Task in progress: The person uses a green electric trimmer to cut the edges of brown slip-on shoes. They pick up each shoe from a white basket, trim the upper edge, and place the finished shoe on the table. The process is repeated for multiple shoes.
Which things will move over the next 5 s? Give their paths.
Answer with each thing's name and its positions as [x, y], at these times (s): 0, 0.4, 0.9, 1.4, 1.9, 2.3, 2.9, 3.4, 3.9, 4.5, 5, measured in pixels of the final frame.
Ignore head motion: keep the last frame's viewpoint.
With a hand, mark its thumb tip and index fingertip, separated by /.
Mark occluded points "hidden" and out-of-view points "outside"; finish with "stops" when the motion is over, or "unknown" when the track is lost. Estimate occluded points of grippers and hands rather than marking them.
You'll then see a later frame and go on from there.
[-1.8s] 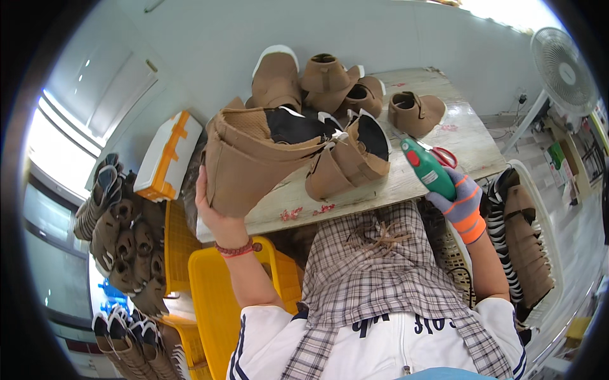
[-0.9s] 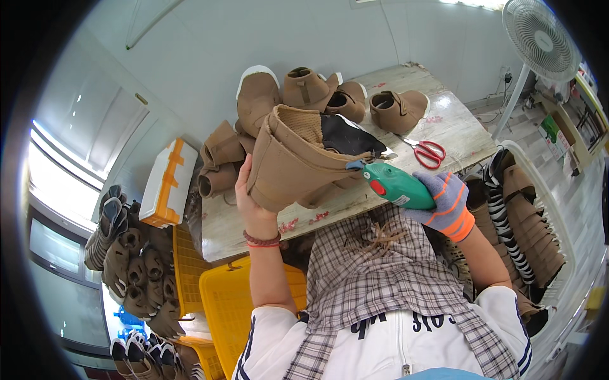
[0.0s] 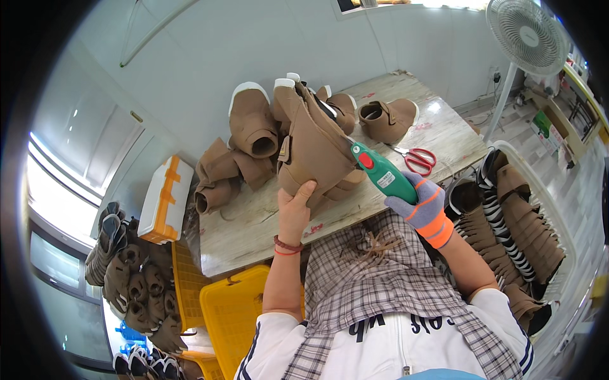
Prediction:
green electric trimmer: [383, 175] [386, 163] [418, 152] [429, 157] [401, 167] [393, 177] [387, 170] [392, 161] [398, 147] [406, 143] [436, 144]
brown shoe upper with white toe: [325, 122] [328, 107] [347, 98] [377, 90] stops
brown shoe upper with white toe: [310, 152] [314, 139] [332, 124] [335, 91] [296, 136] [303, 144] [323, 138] [324, 122] [337, 112] [347, 121] [335, 76]
left hand: [310, 183]/[309, 166] [336, 191]/[335, 183] [342, 173]/[333, 162] [335, 120]/[326, 125] [253, 133]/[264, 122] [259, 140]/[269, 131] [289, 132]/[302, 123] [318, 139]/[317, 122] [353, 158]/[353, 153] [358, 175]/[359, 167] [336, 108]/[331, 94]
right hand: [386, 201]/[399, 176] [389, 188]/[400, 170] [418, 175]/[424, 167] [426, 177]/[434, 173] [401, 191]/[417, 166] [399, 199]/[413, 172] [391, 193]/[404, 168] [391, 183]/[405, 164] [397, 172]/[408, 160] [409, 163]/[410, 162] [437, 161]/[437, 164]

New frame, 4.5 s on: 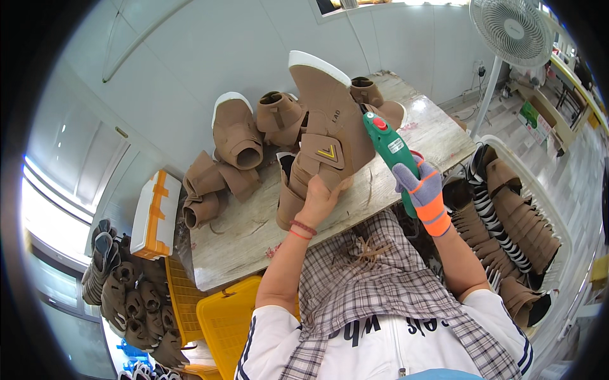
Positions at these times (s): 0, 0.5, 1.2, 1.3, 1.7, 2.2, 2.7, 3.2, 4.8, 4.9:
green electric trimmer: [391, 147] [422, 146] [387, 184] [380, 193] [344, 215] [340, 215] [335, 190] [350, 211] [318, 230] [319, 230]
brown shoe upper with white toe: [329, 128] [316, 82] [319, 108] stops
brown shoe upper with white toe: [288, 201] [288, 201] [292, 203] [283, 201] [233, 222] [244, 211] [260, 196] [211, 238] [232, 239] [232, 239]
left hand: [344, 182]/[344, 173] [319, 114]/[313, 100] [294, 208]/[294, 203] [293, 209]/[290, 203] [253, 239]/[245, 228] [275, 230]/[263, 216] [305, 238]/[301, 233] [187, 248]/[192, 231] [222, 257]/[216, 236] [224, 257]/[216, 236]
right hand: [394, 167]/[397, 166] [424, 163]/[424, 165] [391, 204]/[398, 196] [385, 211]/[395, 200] [353, 237]/[359, 209] [347, 241]/[353, 210] [345, 218]/[351, 198] [359, 234]/[364, 201] [332, 259]/[330, 222] [334, 258]/[332, 222]

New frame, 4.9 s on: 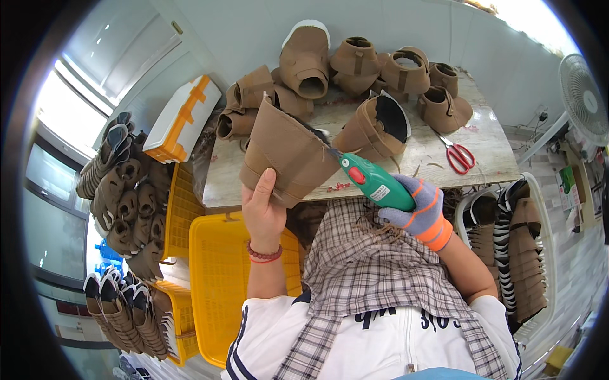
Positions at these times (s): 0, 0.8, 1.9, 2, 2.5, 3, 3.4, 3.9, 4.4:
green electric trimmer: [376, 182] [429, 189] [396, 182] [397, 179] [405, 162] [418, 175] [405, 187] [388, 189] [380, 172]
brown shoe upper with white toe: [287, 155] [299, 174] stops
brown shoe upper with white toe: [364, 135] [364, 135] [335, 138] [333, 135] [338, 129] [310, 146] [299, 148] [307, 151] [292, 132]
left hand: [266, 173]/[263, 149] [338, 166]/[324, 156] [329, 173]/[319, 154] [335, 175]/[325, 157] [351, 189]/[349, 180] [261, 146]/[275, 134] [247, 143]/[263, 132] [257, 148]/[274, 137] [270, 162]/[269, 141]
right hand: [380, 216]/[392, 180] [428, 211]/[440, 193] [397, 209]/[410, 183] [397, 207]/[411, 181] [405, 191]/[414, 174] [418, 200]/[434, 174] [410, 211]/[425, 179] [393, 216]/[407, 180] [385, 206]/[397, 169]

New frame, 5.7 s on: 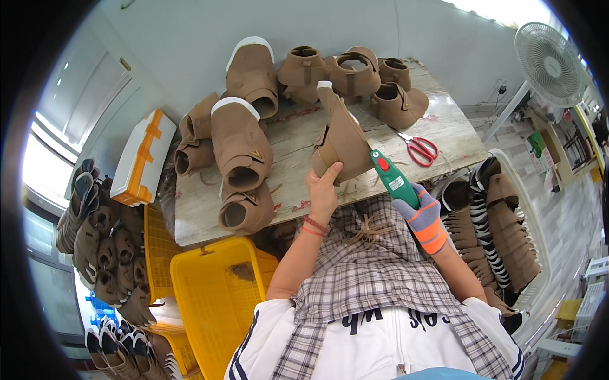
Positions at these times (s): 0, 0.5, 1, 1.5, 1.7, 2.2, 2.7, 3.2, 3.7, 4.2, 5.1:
green electric trimmer: [393, 178] [404, 165] [405, 182] [417, 163] [419, 177] [402, 197] [393, 187] [400, 155] [375, 147] [400, 168] [400, 168]
brown shoe upper with white toe: [341, 141] [346, 138] [338, 136] [351, 151] [325, 161] [309, 158] [317, 154] [318, 133] [322, 145] [341, 155] [341, 155]
left hand: [339, 163]/[337, 152] [355, 194]/[354, 188] [353, 194]/[352, 187] [347, 197]/[346, 188] [284, 155]/[295, 147] [262, 153]/[268, 147] [277, 150]/[287, 140] [330, 178]/[326, 172] [312, 173]/[313, 157] [314, 198]/[315, 181] [356, 201]/[368, 193]
right hand: [393, 202]/[404, 185] [400, 187]/[405, 178] [402, 204]/[407, 193] [412, 187]/[417, 178] [414, 199]/[427, 181] [399, 220]/[412, 194] [388, 212]/[401, 185] [395, 175]/[405, 166] [371, 164]/[373, 159] [458, 244]/[458, 238] [490, 295]/[484, 309]

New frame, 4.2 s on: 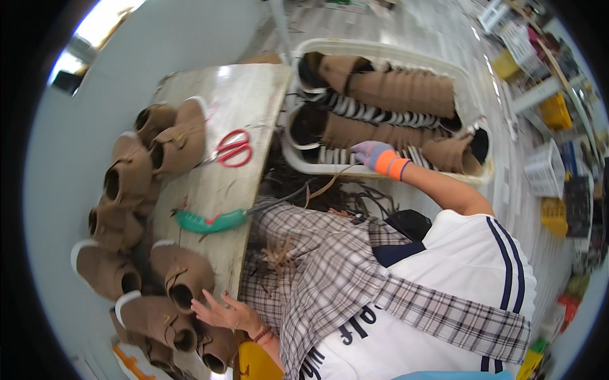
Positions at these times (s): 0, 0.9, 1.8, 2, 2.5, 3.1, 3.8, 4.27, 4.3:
green electric trimmer: [211, 221] [211, 221] [211, 221] [211, 221] [211, 221] [198, 226] [209, 273] [216, 286] [216, 287]
brown shoe upper with white toe: [441, 154] [435, 143] [197, 192] [179, 202] [156, 295] [173, 315] [190, 310] [192, 304] [193, 303]
brown shoe upper with white toe: [457, 155] [451, 145] [199, 155] [188, 159] [129, 254] [133, 306] [160, 298] [166, 292] [166, 291]
brown shoe upper with white toe: [473, 152] [466, 145] [201, 127] [201, 128] [189, 141] [191, 153] stops
left hand: [218, 297]/[202, 292] [232, 274]/[228, 261] [211, 224]/[205, 213] [204, 237]/[200, 233] [163, 325]/[151, 307] [168, 347]/[155, 331] [175, 335]/[166, 322] [174, 323]/[169, 312] [174, 322]/[169, 311]
right hand: [357, 159]/[353, 152] [440, 148]/[449, 161] [212, 179]/[229, 159] [212, 182]/[230, 165] [204, 158]/[209, 148] [224, 219]/[216, 205] [267, 236]/[245, 208] [272, 248]/[249, 222] [272, 249]/[249, 223]

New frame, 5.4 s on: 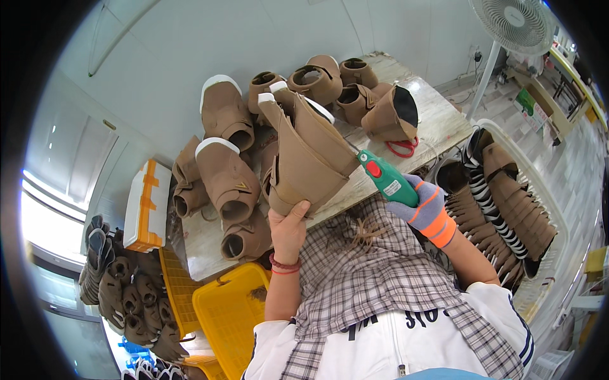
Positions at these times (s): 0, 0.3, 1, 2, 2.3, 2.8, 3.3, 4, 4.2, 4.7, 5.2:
green electric trimmer: [387, 179] [391, 174] [405, 150] [378, 170] [381, 166] [363, 172] [340, 170] [338, 157] [339, 151] [386, 128] [452, 156]
brown shoe upper with white toe: [297, 169] [302, 157] [292, 148] [273, 146] [274, 143] [275, 139] [259, 130] [265, 123] [268, 123] [238, 126] [232, 149]
brown shoe upper with white toe: [322, 136] [331, 126] [320, 105] [321, 164] [321, 164] [321, 164] [321, 164] [321, 164] [321, 164] [321, 164] [327, 139]
left hand: [303, 204]/[297, 182] [321, 206]/[321, 198] [302, 212]/[305, 197] [219, 160]/[225, 144] [220, 153]/[227, 137] [222, 143]/[233, 130] [218, 153]/[223, 132] [287, 172]/[285, 164] [297, 181]/[297, 172] [264, 168]/[256, 162] [372, 130]/[367, 127]
right hand: [387, 208]/[396, 178] [389, 204]/[398, 177] [402, 175]/[408, 164] [385, 193]/[399, 155] [388, 188]/[401, 151] [374, 194]/[385, 151] [355, 193]/[363, 149] [347, 186]/[356, 147] [350, 177]/[356, 153] [389, 155]/[396, 142] [446, 173]/[450, 173]

